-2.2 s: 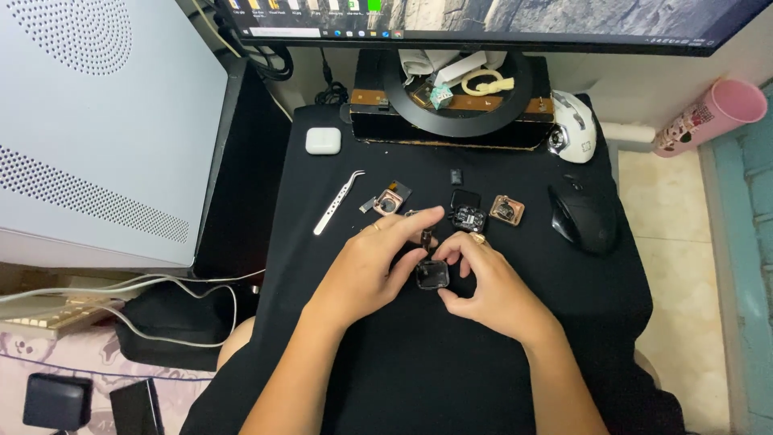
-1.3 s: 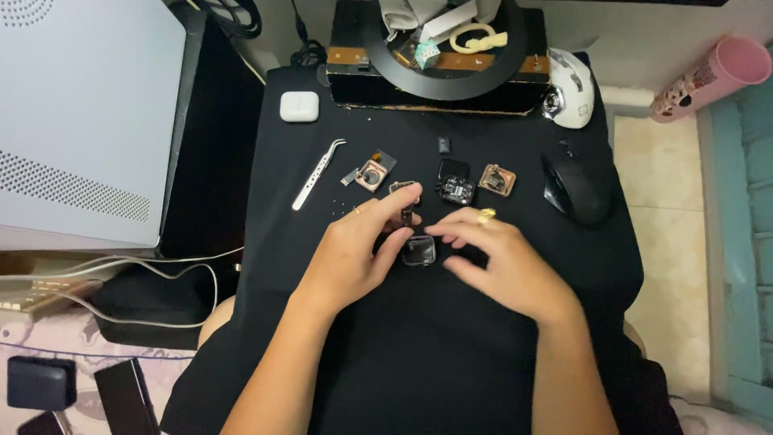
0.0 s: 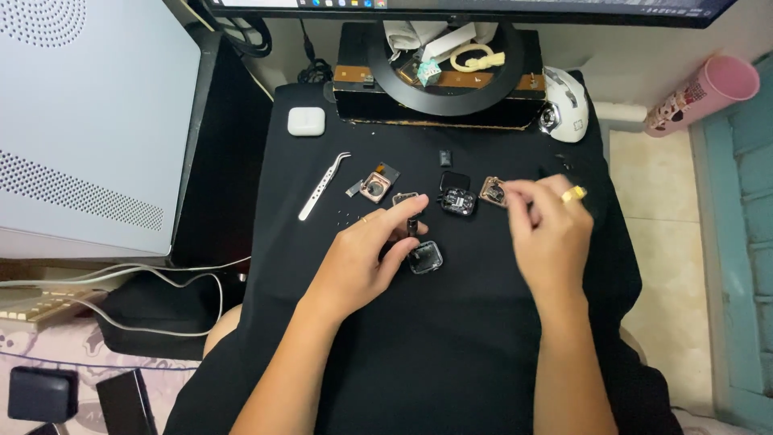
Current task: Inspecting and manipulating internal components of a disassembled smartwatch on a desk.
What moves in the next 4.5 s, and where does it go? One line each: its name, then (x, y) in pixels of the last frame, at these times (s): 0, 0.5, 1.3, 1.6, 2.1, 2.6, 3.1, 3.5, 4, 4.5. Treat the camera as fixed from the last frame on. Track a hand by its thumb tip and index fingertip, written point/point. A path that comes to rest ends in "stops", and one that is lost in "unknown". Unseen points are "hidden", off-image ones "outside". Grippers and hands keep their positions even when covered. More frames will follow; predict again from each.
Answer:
left hand: (416, 241)/(425, 199) (417, 244)/(423, 203) (411, 241)/(423, 201) (410, 240)/(427, 201) (413, 242)/(421, 198) (413, 243)/(424, 196) (412, 243)/(425, 198) (413, 243)/(422, 196) (407, 239)/(415, 192) (408, 240)/(411, 190)
right hand: (509, 192)/(508, 187) (419, 276)/(421, 250) (414, 279)/(419, 250) (414, 278)/(419, 250) (414, 278)/(417, 250) (414, 279)/(421, 253) (414, 279)/(422, 254) (415, 279)/(420, 252) stops

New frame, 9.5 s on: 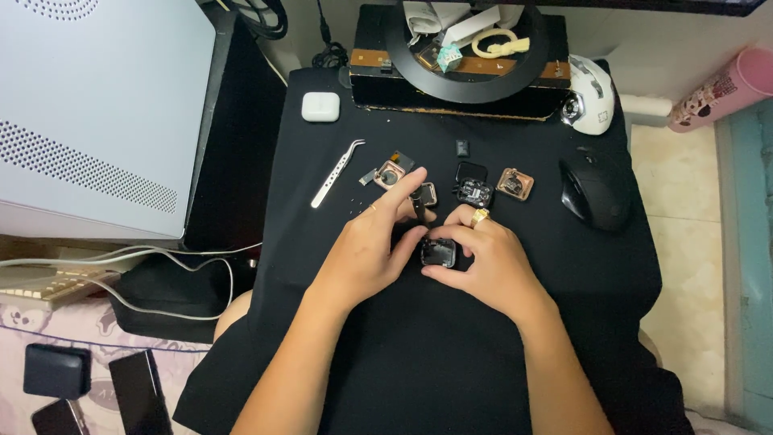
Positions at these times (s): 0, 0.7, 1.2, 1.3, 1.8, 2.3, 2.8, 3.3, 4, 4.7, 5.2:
black precision screwdriver: (419, 209) (420, 209) (418, 209) (417, 208) (410, 203) (406, 199) (398, 197) (420, 204) stops
left hand: (418, 230)/(420, 170) (424, 230)/(424, 172) (424, 230)/(418, 172) (426, 230)/(418, 171) (418, 217)/(399, 159) (414, 215)/(391, 157) (406, 209)/(377, 152) (433, 237)/(434, 233) (428, 238)/(427, 239) (428, 238)/(425, 239) (431, 237)/(423, 245)
right hand: (428, 271)/(431, 240) (428, 271)/(429, 240) (441, 252)/(434, 234) (438, 250)/(434, 238) (439, 240)/(437, 240) (439, 238)/(438, 237) (439, 237)/(437, 235) (445, 232)/(445, 230) (443, 233)/(446, 236) stops

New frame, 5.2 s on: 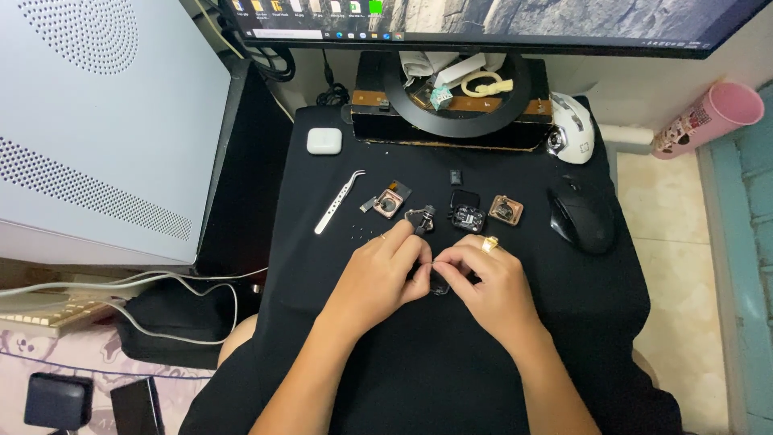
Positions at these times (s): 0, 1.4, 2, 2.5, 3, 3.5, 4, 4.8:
black precision screwdriver: (420, 228) (419, 230) (417, 230) (396, 239) (426, 247) (428, 253) stops
tiny silver metal watch part: hidden (436, 256) (452, 250) (456, 238) (473, 228) stops
left hand: (427, 261)/(419, 268) (430, 254)/(431, 253) (394, 240)/(400, 213) (405, 241)/(384, 231) (420, 257)/(424, 251) (426, 260)/(430, 256) stops
right hand: (440, 261)/(438, 264) (442, 258)/(437, 258) (456, 247)/(455, 253) (461, 246)/(461, 233) (476, 240)/(482, 225) stops

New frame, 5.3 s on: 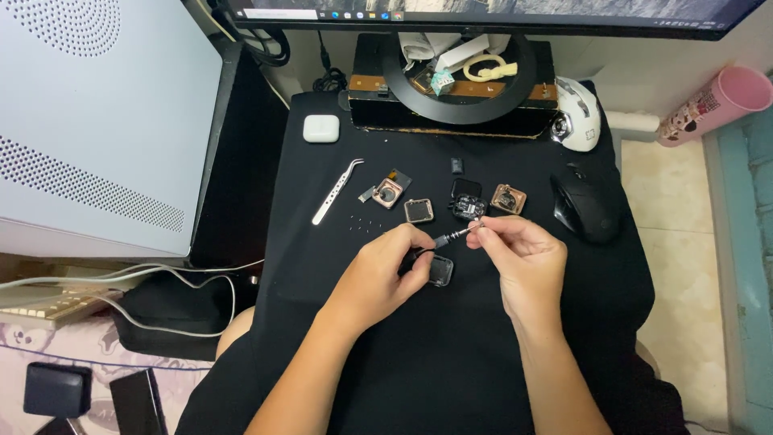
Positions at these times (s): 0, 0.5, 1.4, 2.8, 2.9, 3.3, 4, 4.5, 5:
black precision screwdriver: (431, 245) (431, 245) (433, 248) (435, 250) (435, 250) (436, 249) (358, 246) (363, 235) (368, 222)
tiny silver metal watch part: (473, 225) (473, 225) (473, 226) (472, 226) (472, 226) (471, 225) (456, 225) (460, 221) hidden
left hand: (430, 257)/(433, 249) (434, 252)/(436, 241) (436, 256)/(441, 241) (441, 257)/(448, 233) (443, 258)/(449, 236) (432, 248)/(447, 234) (347, 257)/(367, 234) (348, 263)/(371, 236) (363, 226)/(372, 218)
right hand: (478, 231)/(482, 221) (476, 233)/(479, 222) (474, 234)/(477, 225) (476, 231)/(477, 225) (476, 230)/(476, 224) (475, 230)/(476, 222) (460, 231)/(462, 220) (467, 224)/(463, 219) (461, 228)/(461, 230)

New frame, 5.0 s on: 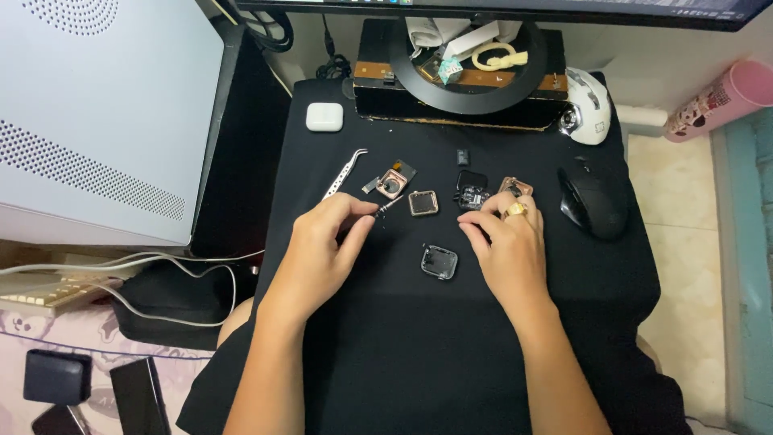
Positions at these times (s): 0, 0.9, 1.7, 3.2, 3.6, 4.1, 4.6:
black precision screwdriver: (372, 214) (340, 201) (395, 219) (341, 174) (334, 170) (405, 204) (422, 217)
dark gray empty smartwatch case: (438, 261) (438, 261) (440, 252) (439, 244) stops
left hand: (368, 217)/(376, 210) (345, 197)/(315, 161) (403, 240)/(403, 185) (352, 196)/(371, 189) (342, 191)/(364, 184) (426, 257)/(424, 234) (439, 264)/(441, 233)
right hand: (466, 221)/(466, 223) (433, 202)/(439, 209) (440, 270)/(439, 240) (429, 177)/(432, 180) (441, 215)/(442, 204) (487, 220)/(497, 187) (477, 219)/(494, 195)

